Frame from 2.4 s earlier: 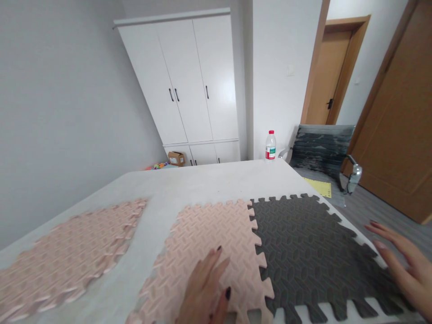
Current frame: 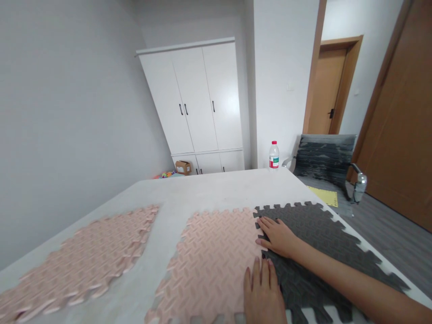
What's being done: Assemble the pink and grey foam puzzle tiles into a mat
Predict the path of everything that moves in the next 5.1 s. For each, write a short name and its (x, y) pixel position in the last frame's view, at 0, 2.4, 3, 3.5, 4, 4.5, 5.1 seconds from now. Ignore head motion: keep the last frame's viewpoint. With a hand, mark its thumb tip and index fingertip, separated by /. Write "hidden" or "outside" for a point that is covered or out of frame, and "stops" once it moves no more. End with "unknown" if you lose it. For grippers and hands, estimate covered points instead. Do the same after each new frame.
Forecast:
pink foam puzzle tile: (93, 251) (277, 186) stops
left hand: (275, 280)/(271, 261) (255, 202)/(257, 202) (257, 202)/(256, 202) (257, 202)/(256, 202) (263, 206)/(275, 202) (267, 207)/(275, 204) (280, 207)/(283, 205)

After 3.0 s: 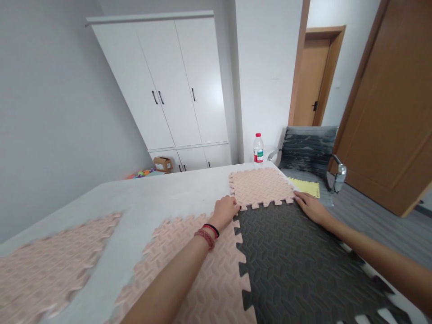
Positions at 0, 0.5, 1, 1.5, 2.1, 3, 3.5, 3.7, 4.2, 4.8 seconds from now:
pink foam puzzle tile: (51, 263) (51, 263) (51, 263) (51, 263) (51, 263) (51, 263) (124, 212) (142, 200) (173, 178) (203, 196)
left hand: (237, 206)/(235, 206) (236, 206)/(235, 206) (243, 211)/(256, 205) (247, 211)/(257, 206) (262, 211)/(264, 208) (189, 219)/(196, 211) unknown
right hand: (296, 198)/(293, 193) (296, 198)/(292, 192) (294, 201)/(288, 194) (283, 202)/(287, 204) (279, 202)/(283, 200) (280, 203)/(284, 202) (283, 204)/(284, 204) (283, 204)/(285, 204) (282, 204)/(283, 204) (277, 202)/(279, 202)

